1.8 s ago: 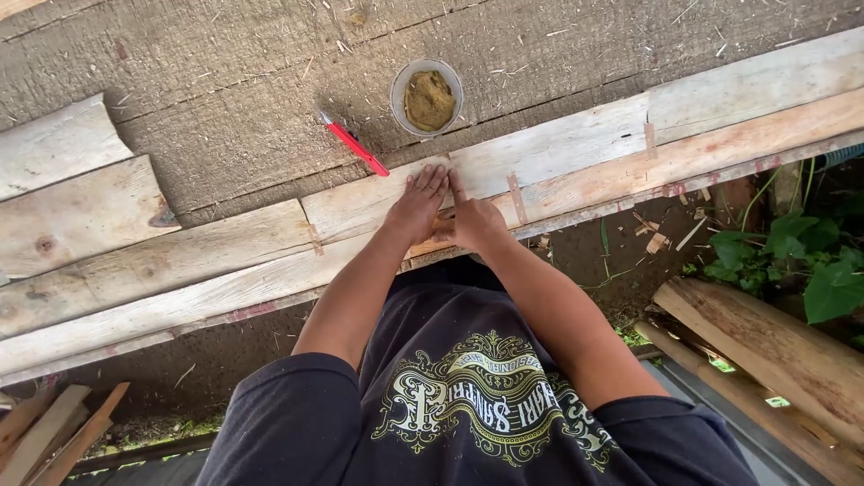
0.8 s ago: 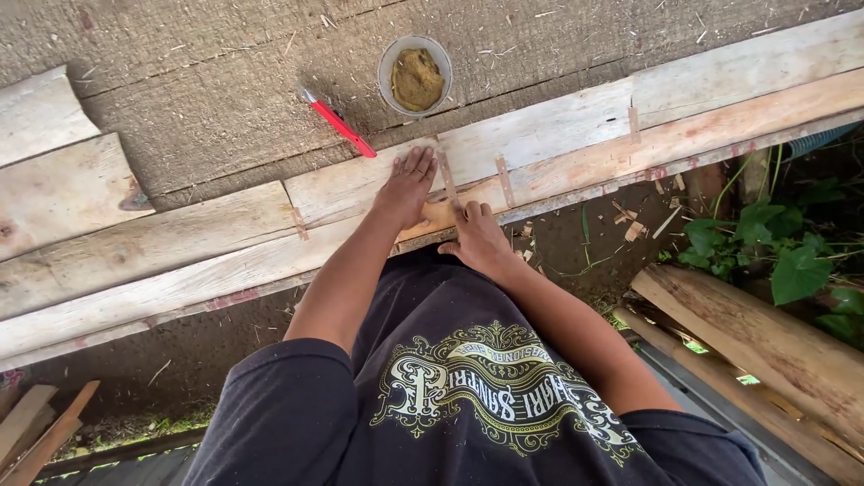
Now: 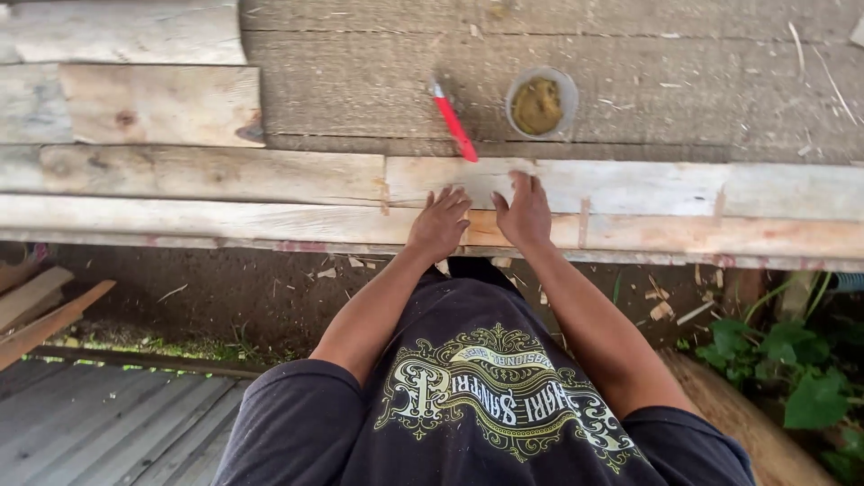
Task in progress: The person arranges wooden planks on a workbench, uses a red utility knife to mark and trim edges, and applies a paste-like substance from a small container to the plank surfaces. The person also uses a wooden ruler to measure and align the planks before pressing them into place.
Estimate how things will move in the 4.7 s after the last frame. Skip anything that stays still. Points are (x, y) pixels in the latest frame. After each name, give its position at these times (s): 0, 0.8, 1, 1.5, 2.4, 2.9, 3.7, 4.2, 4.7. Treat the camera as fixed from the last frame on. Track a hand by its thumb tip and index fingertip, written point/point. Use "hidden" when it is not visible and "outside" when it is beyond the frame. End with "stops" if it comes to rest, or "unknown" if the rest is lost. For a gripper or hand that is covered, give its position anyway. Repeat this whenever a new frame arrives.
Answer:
red utility knife: (454, 123) (486, 107) (535, 115) (513, 98) (330, 110) (218, 154) (215, 50) (237, 56) (218, 101)
clear plastic cup of brown paste: (541, 104) (541, 104) (541, 104) (525, 90) (336, 100) (230, 136) (237, 35) (280, 44) (282, 44)
left hand: (469, 222)/(470, 203) (353, 227)/(349, 205) (364, 218)/(361, 195) (354, 211)/(347, 190) (257, 223)/(248, 205) (166, 231)/(154, 207) (127, 157)/(99, 118) (130, 147)/(122, 111) (117, 162)/(121, 127)
right hand: (494, 198)/(511, 177) (473, 142)/(489, 140) (512, 135)/(527, 135) (492, 115)/(507, 123) (318, 133)/(334, 137) (204, 171)/(219, 174) (198, 62)/(213, 71) (230, 68)/(232, 78) (202, 115)/(228, 114)

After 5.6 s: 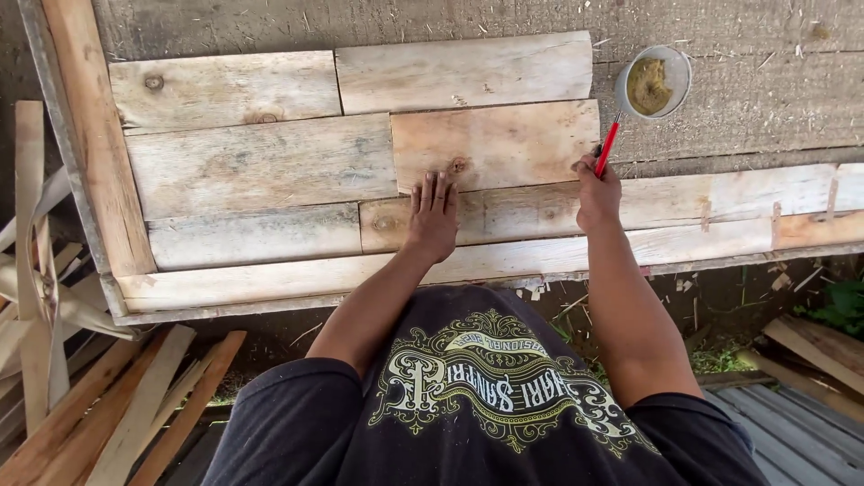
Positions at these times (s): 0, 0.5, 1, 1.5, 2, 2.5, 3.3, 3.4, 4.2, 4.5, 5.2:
red utility knife: (607, 146) (607, 145) (609, 146) (612, 143) (610, 144) (610, 146) (447, 186) (446, 184) (447, 180) (447, 180) (401, 227)
left hand: (458, 225)/(453, 185) (458, 226)/(455, 185) (384, 195)/(386, 174) (395, 196)/(397, 175) (395, 196)/(399, 178) (390, 194)/(397, 179) (383, 211)/(382, 171) (384, 213)/(381, 171) (388, 210)/(381, 170) (386, 210)/(379, 170) (345, 249)/(319, 205)
right hand: (578, 166)/(581, 161) (580, 162)/(584, 162) (585, 158)/(586, 164) (587, 155)/(586, 159) (586, 153)/(586, 158) (587, 155)/(586, 160) (447, 202)/(462, 193) (447, 201)/(462, 193) (446, 200)/(463, 193) (446, 199)/(462, 192) (412, 240)/(430, 227)

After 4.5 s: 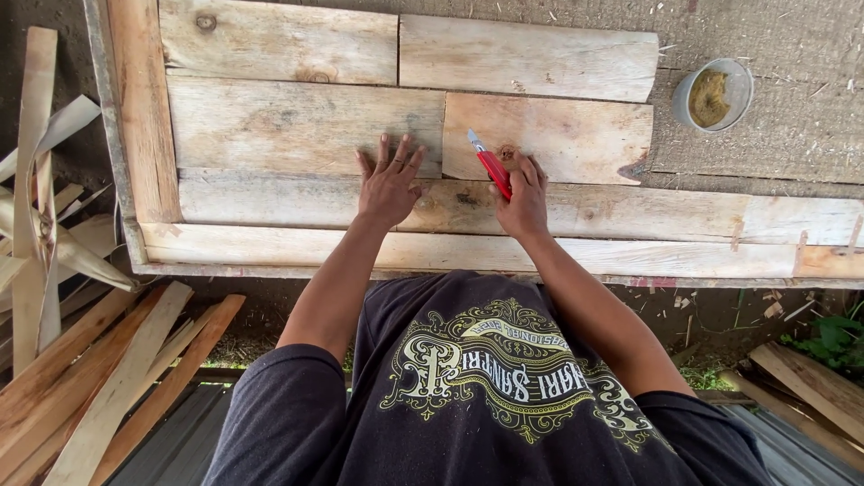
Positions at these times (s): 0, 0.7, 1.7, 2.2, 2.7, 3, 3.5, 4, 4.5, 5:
red utility knife: (491, 166) (437, 208) (444, 207) (465, 238) (463, 244) (463, 245) (432, 237) (418, 236) (420, 242) (421, 245)
left hand: (427, 189)/(425, 147) (381, 223)/(361, 175) (391, 227)/(388, 183) (402, 229)/(411, 200) (403, 227)/(410, 199) (403, 227)/(410, 199) (396, 239)/(408, 201) stops
right hand: (487, 186)/(504, 180) (446, 223)/(466, 212) (447, 225)/(454, 207) (471, 252)/(460, 228) (472, 259)/(463, 232) (473, 259)/(464, 234) (439, 246)/(429, 221) (428, 249)/(417, 223) (428, 256)/(420, 232) (425, 256)/(419, 229)

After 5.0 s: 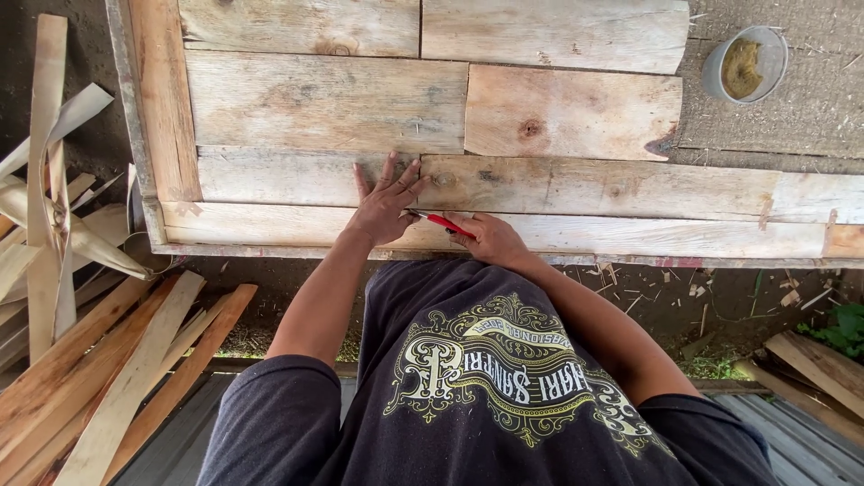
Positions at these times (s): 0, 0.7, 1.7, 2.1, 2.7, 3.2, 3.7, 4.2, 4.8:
red utility knife: (445, 224) (457, 218) (472, 192) (464, 176) (267, 208) (370, 128) (372, 138) (377, 143) (377, 143)
left hand: (419, 218)/(430, 177) (418, 218)/(430, 178) (420, 213)/(430, 175) (418, 214)/(426, 177) (418, 215)/(422, 180) (334, 189)/(329, 154) (330, 172)/(319, 137) (400, 194)/(404, 167) (587, 241)/(579, 241)
right hand: (450, 236)/(442, 208) (461, 226)/(455, 200) (474, 205)/(471, 176) (459, 190)/(456, 165) (270, 220)/(255, 201) (362, 150)/(366, 118) (369, 169)/(376, 124) (455, 202)/(480, 177) (629, 281)/(654, 268)

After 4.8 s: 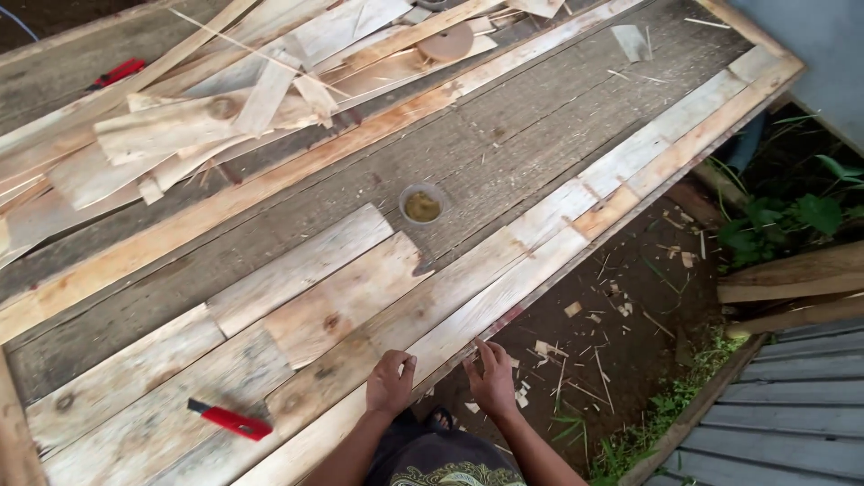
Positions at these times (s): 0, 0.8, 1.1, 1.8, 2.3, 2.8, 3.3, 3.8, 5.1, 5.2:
roll of brown paper tape: (445, 43) (445, 43) (445, 43) (445, 43) (445, 43) (445, 43) (448, 33) (465, 31) (470, 19) (470, 19)
perforated paper tape strip: hidden hidden hidden hidden hidden hidden (436, 71) (466, 109) (504, 92) (507, 90)
left hand: (412, 359)/(413, 363) (485, 243)/(484, 247) (495, 217)/(494, 225) (495, 140)/(491, 139) (463, 76)/(452, 75) (427, 71)/(420, 63) (442, 84)/(439, 81) (489, 129)/(485, 120) (470, 61)/(465, 68) (472, 61)/(466, 69)
right hand: (466, 362)/(475, 339) (546, 270)/(546, 252) (545, 229)/(542, 213) (520, 129)/(515, 119) (470, 72)/(465, 63) (444, 71)/(438, 62) (443, 66)/(441, 58) (441, 64)/(442, 63) (462, 71)/(462, 68) (468, 73)/(468, 68)

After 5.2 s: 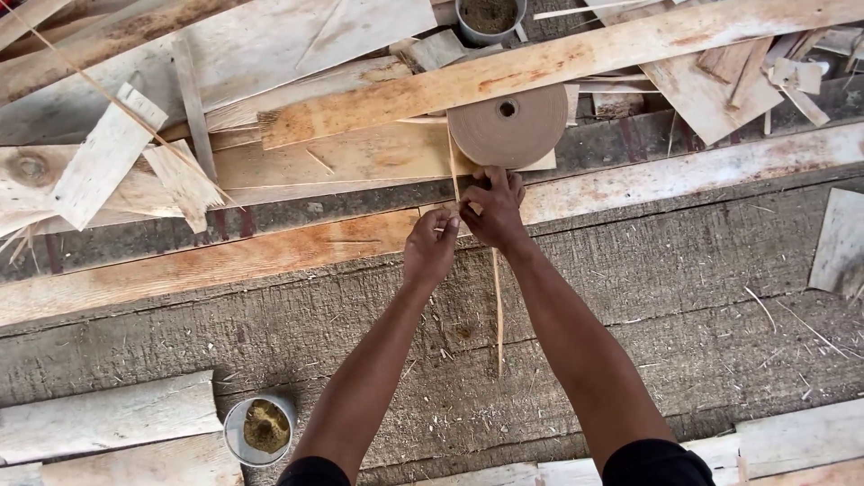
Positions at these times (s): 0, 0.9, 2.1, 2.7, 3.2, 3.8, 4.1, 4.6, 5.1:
perforated paper tape strip: (495, 290) (487, 302) (489, 316) (480, 326) (373, 400) outside outside outside (254, 473)
left hand: (454, 222)/(449, 216) (455, 172)/(453, 175) (470, 209)/(474, 206) (417, 274)/(420, 272) (355, 374)/(355, 371) outside outside outside outside
right hand: (462, 207)/(465, 201) (483, 183)/(473, 159) (478, 167)/(462, 154) (451, 213)/(438, 199) (375, 417)/(386, 413) outside outside outside (250, 464)/(254, 460)

